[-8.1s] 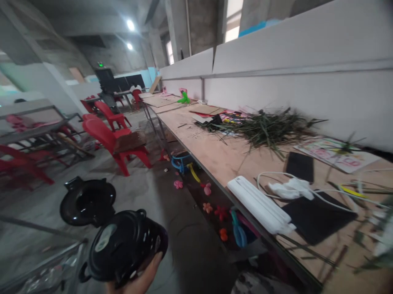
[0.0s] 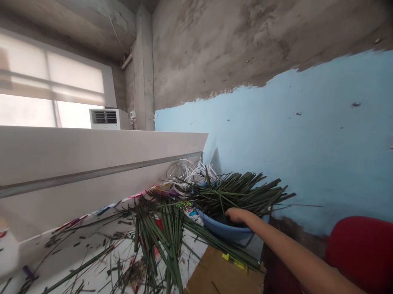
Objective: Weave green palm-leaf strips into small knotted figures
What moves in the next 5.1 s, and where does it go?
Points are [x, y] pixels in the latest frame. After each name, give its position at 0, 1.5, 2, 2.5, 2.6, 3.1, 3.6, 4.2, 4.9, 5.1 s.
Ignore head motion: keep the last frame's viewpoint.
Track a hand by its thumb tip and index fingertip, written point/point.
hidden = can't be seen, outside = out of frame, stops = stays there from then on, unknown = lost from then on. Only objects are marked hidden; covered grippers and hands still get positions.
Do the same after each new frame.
bunch of short palm-leaf pieces: hidden [225, 208] [231, 196] [187, 199] [161, 225] [134, 259] outside outside outside outside
right hand: [222, 219]/[221, 215] [218, 209]/[217, 207] [223, 179]/[222, 186] [187, 183]/[183, 188] [164, 198]/[160, 205] unknown

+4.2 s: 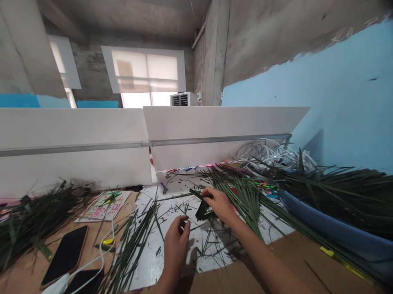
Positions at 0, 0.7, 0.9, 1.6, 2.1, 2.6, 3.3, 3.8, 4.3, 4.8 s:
bunch of short palm-leaf pieces: [203, 208] [211, 199] stops
green palm-leaf strip: hidden hidden [185, 209] hidden hidden hidden hidden hidden hidden [198, 211]
left hand: [189, 221]/[190, 220] [193, 224]/[190, 226] [191, 222]/[190, 224] [193, 221]/[191, 227] [193, 221]/[187, 224] [195, 223]/[190, 228] stops
right hand: [204, 198]/[201, 197] [190, 213]/[193, 212] [191, 212]/[195, 212] [192, 211]/[193, 209] [187, 217]/[191, 218] [190, 213]/[196, 214] [188, 215]/[193, 217] [197, 200]/[197, 204] [189, 217]/[190, 216] [200, 200]/[201, 204]

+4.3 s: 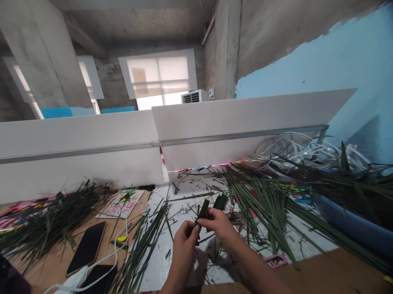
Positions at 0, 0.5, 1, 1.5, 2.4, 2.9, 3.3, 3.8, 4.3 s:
green palm-leaf strip: [201, 216] [203, 218] [201, 218] [200, 217] [185, 219] [188, 225] [191, 216] [191, 221] [199, 226]
pink-handled cutter: [276, 261] [276, 261] [276, 261] [276, 261] [262, 262] [258, 262] [236, 220] [204, 227] hidden
left hand: [203, 223]/[199, 233] [205, 225]/[200, 235] [202, 223]/[202, 231] [196, 222]/[195, 228] [187, 218]/[188, 218] [191, 219]/[194, 221] [192, 219]/[196, 223] [194, 220]/[197, 224] [204, 228]/[202, 236]
right hand: [198, 221]/[200, 219] [210, 203]/[212, 206] [204, 212]/[206, 211] [207, 208]/[211, 211] [220, 213]/[219, 217] [275, 264]/[261, 260] [241, 227]/[243, 222] [209, 224]/[208, 216] [204, 226]/[207, 232]

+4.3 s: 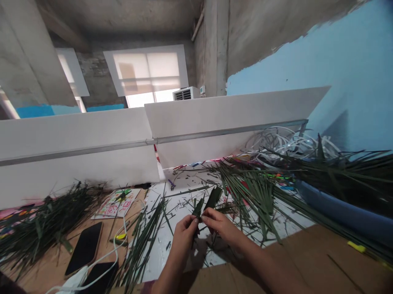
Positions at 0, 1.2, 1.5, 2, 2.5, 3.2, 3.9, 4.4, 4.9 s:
left hand: [201, 218]/[200, 226] [201, 219]/[200, 223] [202, 218]/[200, 224] [190, 210]/[186, 215] [199, 220]/[196, 218] [198, 215]/[196, 218] [201, 216]/[198, 220] [201, 216]/[199, 220] [191, 209]/[201, 212]

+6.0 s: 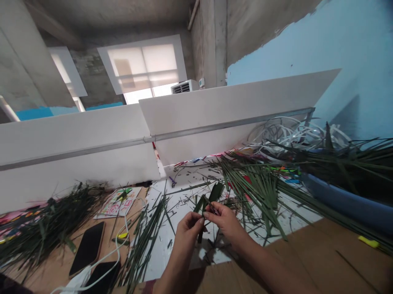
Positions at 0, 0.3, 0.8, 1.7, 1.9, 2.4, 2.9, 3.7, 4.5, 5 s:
green palm-leaf strip: [201, 222] [197, 220] [200, 222] [201, 223] [201, 230] [193, 221] [193, 221] [193, 221] hidden hidden
broad green palm-leaf strip: hidden hidden hidden hidden hidden hidden hidden [215, 196] [214, 200] [207, 201]
pink-handled cutter: [212, 210] hidden hidden hidden hidden [220, 205] [231, 193] [237, 189] hidden hidden
left hand: [206, 219]/[203, 223] [200, 215]/[198, 219] [202, 217]/[199, 220] [204, 218]/[200, 221] [207, 221]/[201, 223] [184, 223]/[185, 220] [148, 212]/[151, 204] [206, 206]/[209, 208] [215, 212]/[211, 214] [211, 212]/[206, 215]
right hand: [203, 211]/[207, 213] [207, 204]/[202, 212] [201, 210]/[202, 220] [204, 207]/[203, 214] [202, 218]/[203, 215] [211, 210]/[213, 210] [223, 195]/[224, 196] [228, 189]/[228, 192] [214, 199]/[217, 201] [220, 197]/[221, 191]

